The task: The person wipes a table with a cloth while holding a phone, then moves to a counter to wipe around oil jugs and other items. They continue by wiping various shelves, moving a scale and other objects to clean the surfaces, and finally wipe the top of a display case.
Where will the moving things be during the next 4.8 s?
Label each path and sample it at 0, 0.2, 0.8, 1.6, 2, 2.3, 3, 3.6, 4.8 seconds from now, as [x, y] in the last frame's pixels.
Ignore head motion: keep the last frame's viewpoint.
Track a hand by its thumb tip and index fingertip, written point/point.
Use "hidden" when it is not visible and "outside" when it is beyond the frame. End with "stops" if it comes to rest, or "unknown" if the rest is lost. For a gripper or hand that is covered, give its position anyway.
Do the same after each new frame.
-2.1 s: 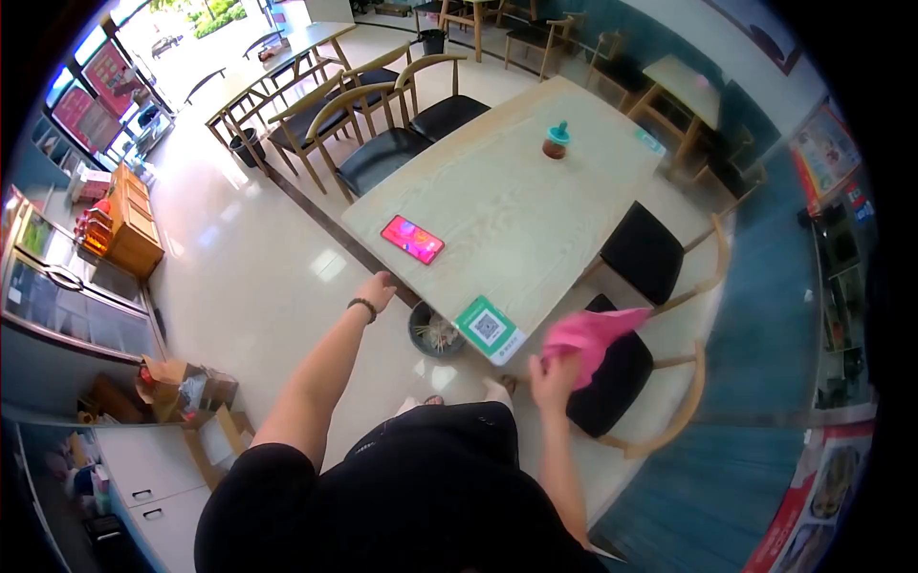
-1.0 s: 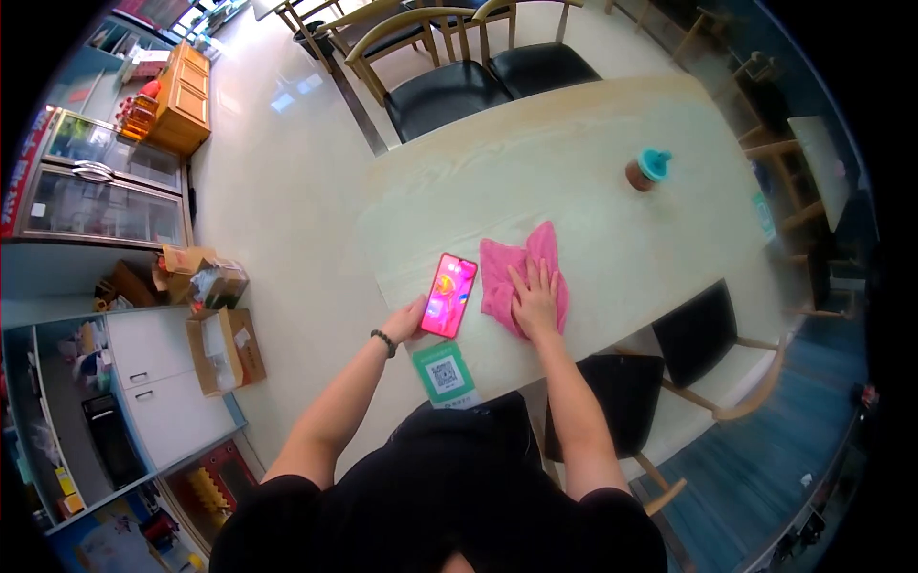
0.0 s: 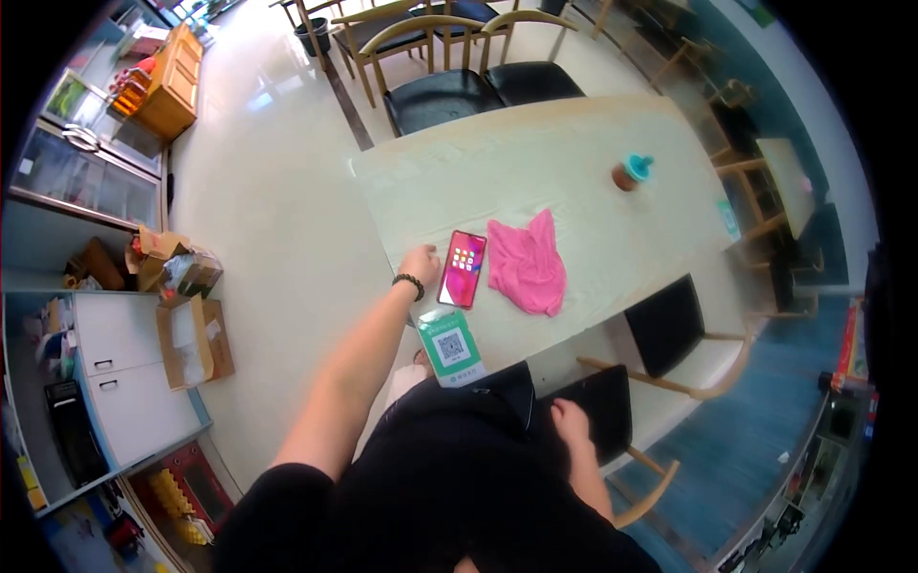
pink cloth: [528, 265] [528, 265] [528, 265] [586, 278] [514, 206] [422, 272] [591, 247] [636, 233] [501, 142]
smartphone in red case: [462, 269] [461, 269] [464, 267] [363, 438] [382, 468] [378, 464] [379, 391] [379, 433] [423, 476]
left hand: [434, 257]/[432, 249] [449, 249]/[439, 252] [438, 248]/[433, 271] [328, 460]/[343, 415] [358, 481]/[358, 461] [353, 488]/[356, 459] [339, 412]/[358, 381] [343, 457]/[353, 424] [395, 500]/[396, 471]
right hand: [555, 408]/[557, 402] [563, 328]/[563, 318] [487, 269]/[483, 255] [586, 307]/[583, 278] [492, 231]/[499, 227] [437, 302]/[417, 277] [572, 273]/[579, 246] [613, 228]/[631, 229] [504, 157]/[524, 135]

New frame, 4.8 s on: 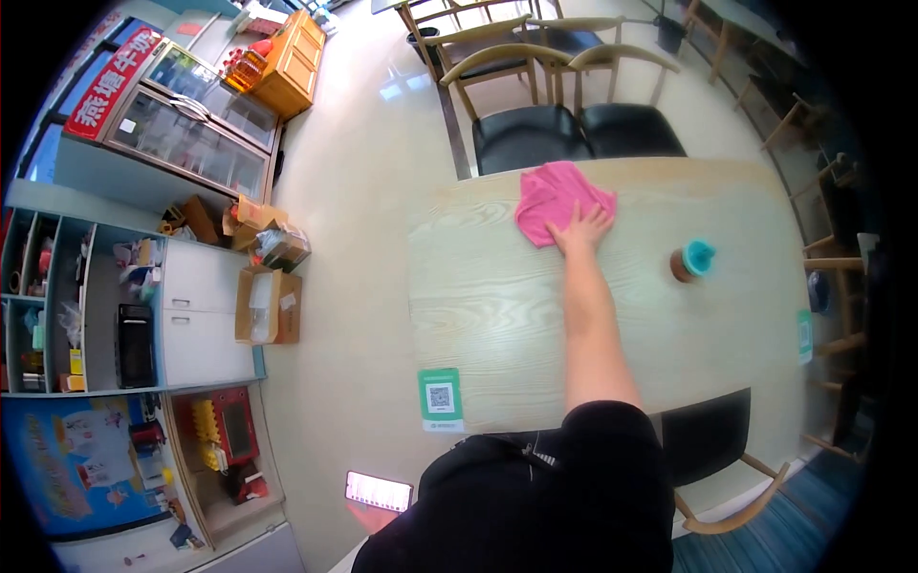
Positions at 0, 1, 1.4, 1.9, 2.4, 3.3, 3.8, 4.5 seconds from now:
pink cloth: [561, 202] [665, 363] [745, 315] [713, 359] [730, 336] [701, 364] [729, 357] [728, 356]
smartphone in red case: [379, 491] [449, 387] [532, 363] [542, 358] stops
left hand: [347, 499]/[362, 478] [418, 362]/[447, 357] [487, 342]/[517, 340] [487, 345]/[491, 351] [499, 351]/[501, 358] [510, 368]/[503, 368] [540, 371]/[512, 370] [526, 362]/[511, 368]
right hand: [551, 223]/[581, 200] [654, 373]/[693, 356] [735, 319]/[762, 309] [695, 396]/[708, 366] [705, 345]/[723, 327] [689, 397]/[693, 370] [730, 380]/[735, 359] [728, 380]/[735, 358]

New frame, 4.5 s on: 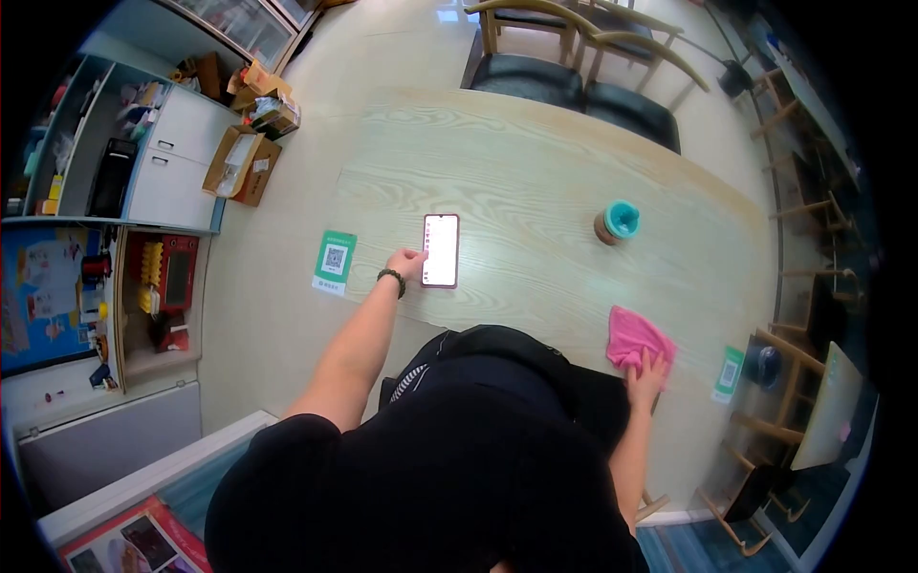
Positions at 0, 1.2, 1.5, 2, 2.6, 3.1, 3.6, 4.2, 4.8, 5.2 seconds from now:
smartphone in red case: [440, 249] [440, 249] [440, 249] [440, 249] [440, 249] [441, 249] [410, 288] [401, 299] [397, 262] [396, 258]
left hand: [429, 255]/[417, 258] [428, 256]/[416, 262] [429, 255]/[416, 262] [426, 261]/[418, 270] [423, 248]/[418, 264] [443, 264]/[406, 246] [423, 314]/[384, 290] [393, 322]/[406, 321] [371, 277]/[412, 268] [405, 284]/[414, 268]

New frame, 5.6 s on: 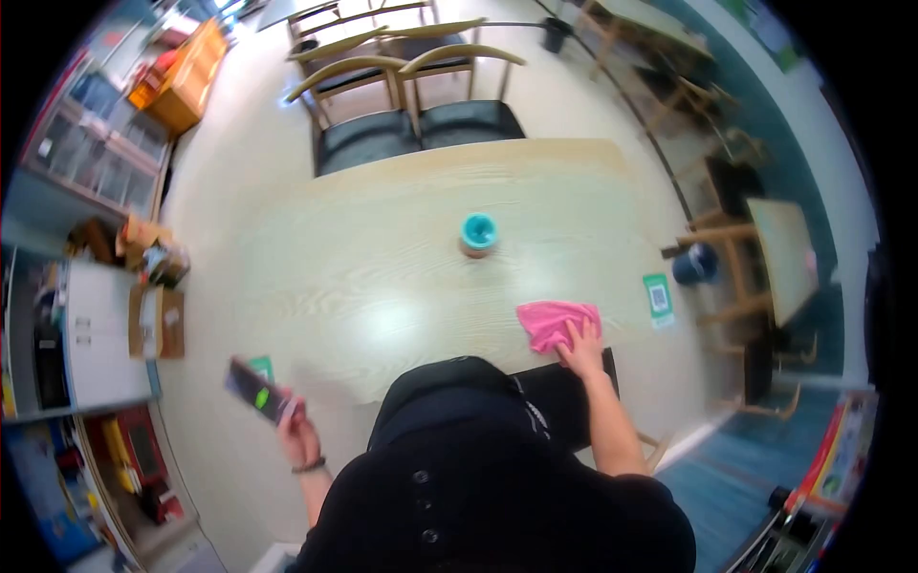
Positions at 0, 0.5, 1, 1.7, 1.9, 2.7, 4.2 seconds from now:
pink cloth: [556, 324] [434, 320] [589, 309] [525, 260] [527, 201] [579, 265] [548, 312]
smartphone in red case: [260, 391] [363, 529] outside [431, 467] [497, 364] [619, 379] [659, 240]
left hand: [288, 411]/[277, 391] [333, 506]/[424, 501] [324, 547]/[394, 555] [412, 434]/[483, 447] [487, 349]/[534, 378] [590, 371]/[630, 387] [674, 319]/[653, 262]
right hand: [558, 346]/[569, 321] [425, 361]/[409, 340] [576, 321]/[587, 302] [508, 279]/[503, 241] [512, 220]/[509, 182] [565, 304]/[575, 269] [564, 334]/[544, 321]

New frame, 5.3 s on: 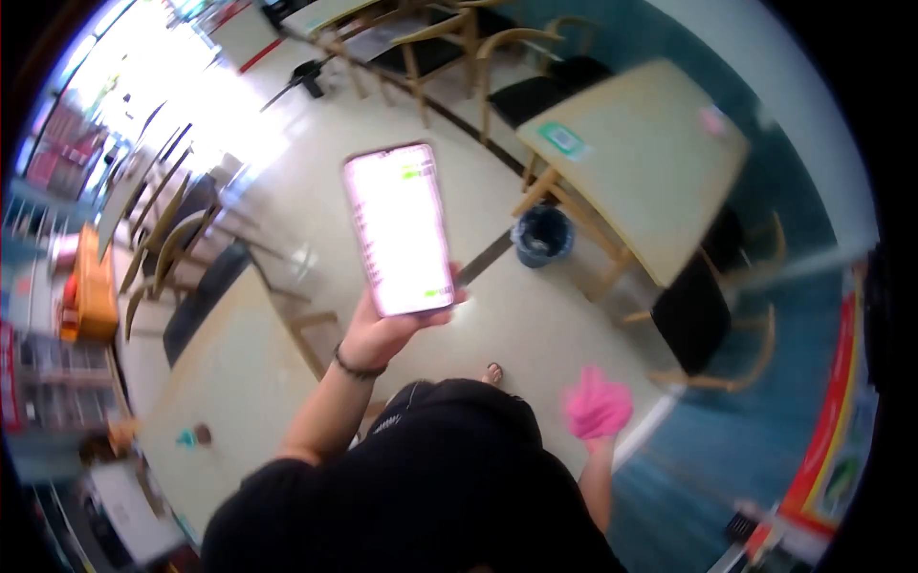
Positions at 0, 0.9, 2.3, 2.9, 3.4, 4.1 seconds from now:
pink cloth: [598, 405] [651, 242] [679, 220] [662, 243] [677, 227] [629, 223]
smartphone in red case: [400, 229] [502, 34] [587, 40] [609, 49] [707, 134] [735, 262]
left hand: [418, 320]/[434, 253] [502, 57]/[515, 63] [597, 62]/[602, 73] [611, 74]/[614, 84] [727, 174]/[717, 171] [754, 299]/[730, 279]
right hand: [613, 399]/[600, 389] [628, 242]/[655, 247] [663, 220]/[685, 222] [645, 237]/[669, 237] [670, 227]/[673, 214] [628, 256]/[620, 239]

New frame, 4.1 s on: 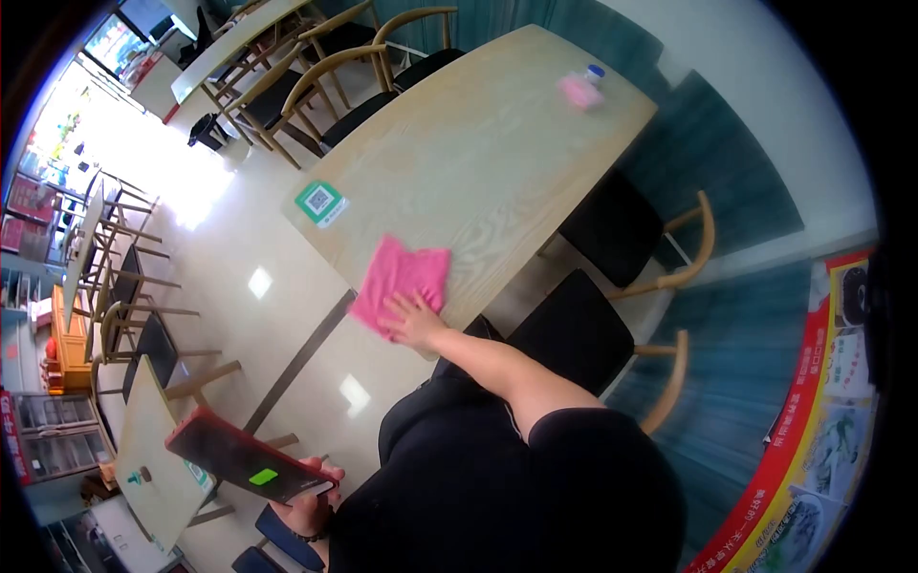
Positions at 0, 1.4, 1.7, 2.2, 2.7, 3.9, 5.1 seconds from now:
pink cloth: [400, 286] [452, 118] [505, 96] [563, 165] [409, 226] [475, 107] [578, 94]
smartphone in red case: [247, 458] [482, 107] [468, 116] [420, 147] [463, 107] [501, 53] [524, 51]
pink tissue pack: [579, 93] [579, 93] [579, 93] [579, 93] [579, 93] [579, 93] [576, 42]
small jar with blue lid: [592, 76] [592, 76] [592, 76] [592, 76] [592, 76] [592, 76] [610, 45]
left hand: [308, 497]/[300, 456] [553, 129]/[524, 140] [541, 142]/[512, 146] [484, 164]/[472, 161] [525, 112]/[515, 111] [534, 55]/[526, 77] [555, 54]/[545, 80]
right hand: [394, 330]/[387, 309] [463, 133]/[452, 120] [501, 122]/[493, 109] [575, 176]/[560, 165] [411, 234]/[401, 241] [478, 132]/[470, 124] [570, 97]/[571, 83]

